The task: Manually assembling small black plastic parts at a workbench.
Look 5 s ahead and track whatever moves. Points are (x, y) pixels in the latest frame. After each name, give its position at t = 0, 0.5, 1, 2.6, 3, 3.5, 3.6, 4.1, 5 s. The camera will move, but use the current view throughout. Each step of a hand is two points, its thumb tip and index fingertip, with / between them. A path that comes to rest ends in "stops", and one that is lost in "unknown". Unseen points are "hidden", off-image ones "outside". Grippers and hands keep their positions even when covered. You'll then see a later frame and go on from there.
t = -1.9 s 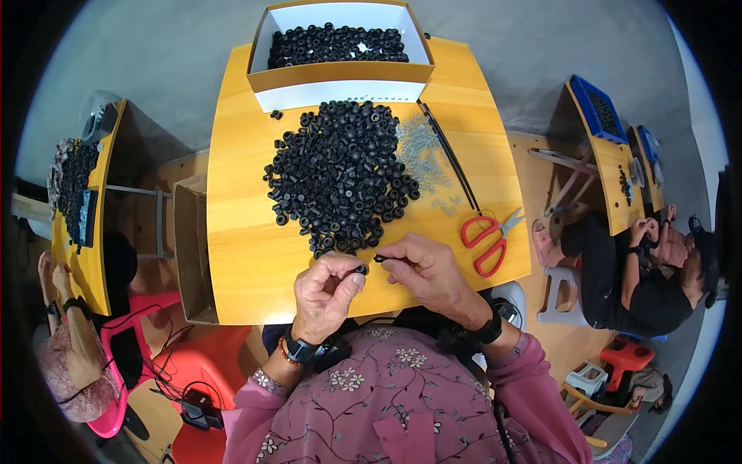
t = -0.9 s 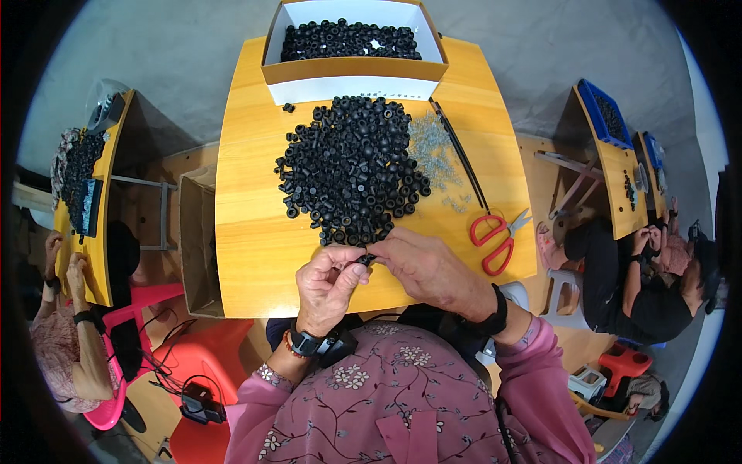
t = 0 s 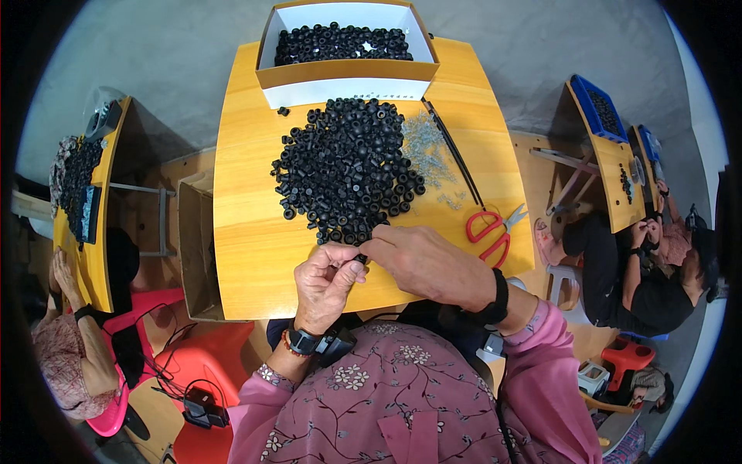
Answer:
right hand: (391, 267)/(380, 258) (374, 255)/(359, 248) (375, 251)/(370, 246) (371, 262)/(366, 257) (371, 261)/(367, 257) (361, 279)/(355, 245) (359, 279)/(354, 246) (364, 272)/(371, 252) (365, 270)/(369, 246)

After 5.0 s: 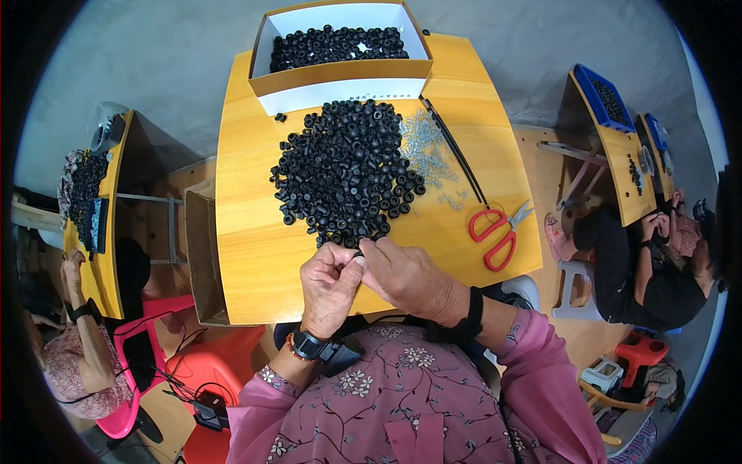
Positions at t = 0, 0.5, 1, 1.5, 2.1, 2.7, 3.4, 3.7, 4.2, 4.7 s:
left hand: (361, 259)/(358, 262) (362, 262)/(361, 261) (364, 262)/(359, 261) (355, 260)/(357, 261) (349, 258)/(350, 253) (349, 255)/(355, 257) (351, 254)/(356, 258) (352, 256)/(356, 259) (350, 259)/(353, 259) (345, 259)/(356, 261)
right hand: (365, 274)/(368, 250) (367, 275)/(371, 253) (366, 274)/(369, 254) (364, 272)/(361, 243) (358, 270)/(351, 237) (362, 272)/(366, 253) (361, 270)/(367, 256) (367, 263)/(366, 257) (365, 252)/(355, 252) (368, 252)/(355, 243)

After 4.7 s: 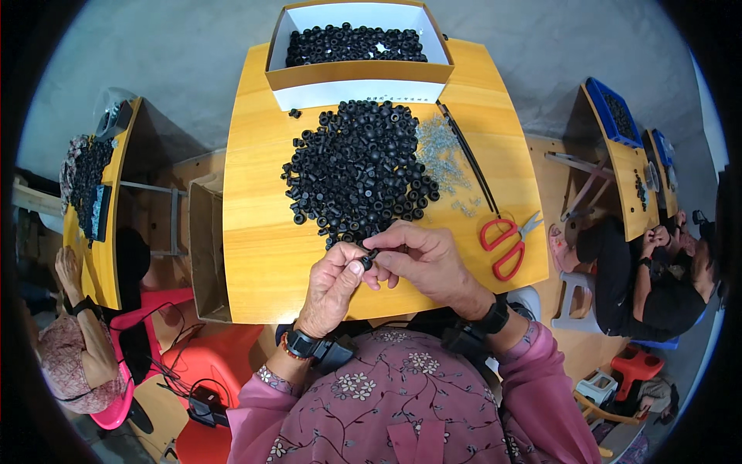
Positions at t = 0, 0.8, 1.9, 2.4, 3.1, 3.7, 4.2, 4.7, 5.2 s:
round black plastic cap: (365, 263) (367, 263) (371, 272) (378, 274) (371, 270) (376, 263) (382, 262) stops
left hand: (356, 261)/(367, 265) (359, 261)/(368, 263) (367, 271)/(372, 270) (369, 269)/(377, 265) (364, 266)/(368, 261) (365, 257)/(367, 252) (368, 260)/(373, 258) stops
right hand: (380, 256)/(368, 246) (380, 257)/(371, 253) (383, 267)/(375, 265) (388, 269)/(386, 266) (382, 270)/(374, 257) (375, 275)/(381, 259) (381, 274)/(382, 248) (376, 280)/(376, 259) (382, 279)/(391, 265)

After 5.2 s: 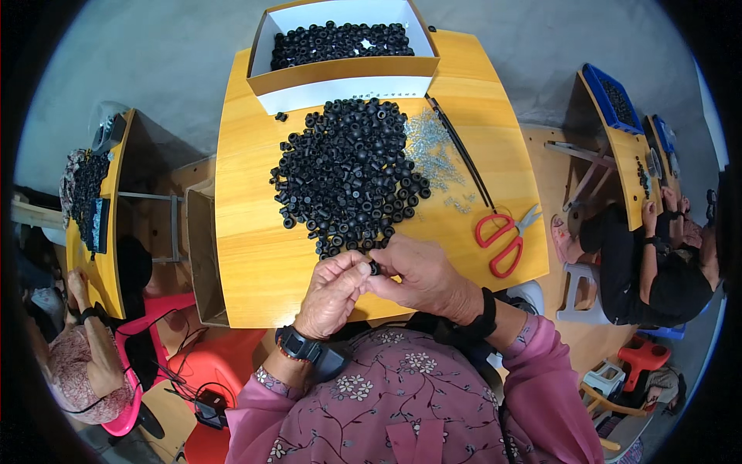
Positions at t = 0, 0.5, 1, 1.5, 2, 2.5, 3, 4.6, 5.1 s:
right hand: (374, 280)/(382, 266) (371, 278)/(374, 262) (379, 280)/(389, 265) (385, 272)/(375, 249) (379, 276)/(371, 265) (388, 262)/(380, 253) (388, 259)/(376, 252) (379, 255)/(379, 264) (378, 262)/(373, 258)

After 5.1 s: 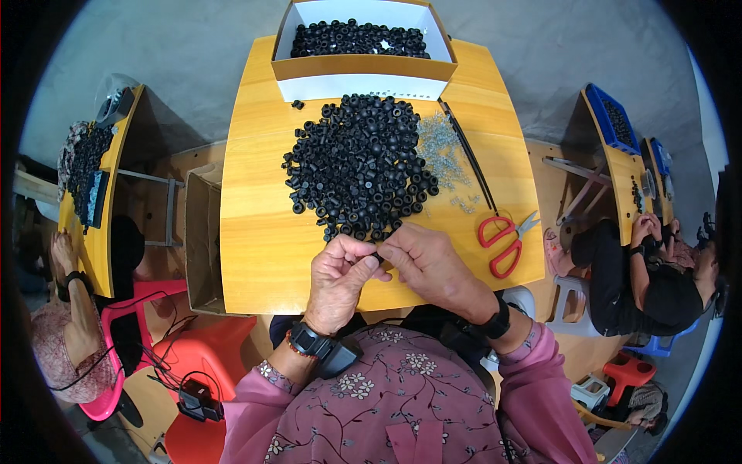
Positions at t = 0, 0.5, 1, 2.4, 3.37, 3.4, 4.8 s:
round black plastic cap: (377, 259) (387, 290) (397, 344) (380, 308) (385, 295) stops
left hand: (372, 259)/(371, 251) (381, 289)/(380, 285) (390, 335)/(388, 332) (367, 302)/(370, 298) (376, 291)/(377, 283) stops
right hand: (386, 253)/(380, 250) (393, 287)/(402, 284) (400, 343)/(399, 335) (381, 323)/(382, 298) (390, 309)/(381, 278) (389, 310)/(381, 278) (399, 290)/(391, 282)

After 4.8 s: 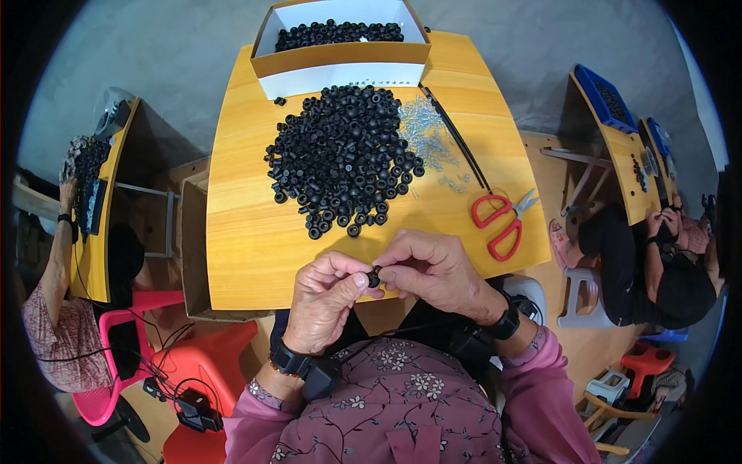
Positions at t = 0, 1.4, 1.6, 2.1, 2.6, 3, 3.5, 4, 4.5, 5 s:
round black plastic cap: (372, 280) (377, 280) (376, 279) (380, 275) (370, 274) (371, 270) (372, 270) (368, 265) (368, 266) (373, 269)
right hand: (386, 275)/(377, 267) (391, 288)/(375, 269) (385, 295)/(373, 260) (383, 288)/(386, 261) (376, 287)/(372, 263) (375, 284)/(374, 262) (383, 285)/(373, 255) (388, 260)/(378, 252) (388, 264)/(379, 252) (392, 268)/(383, 259)

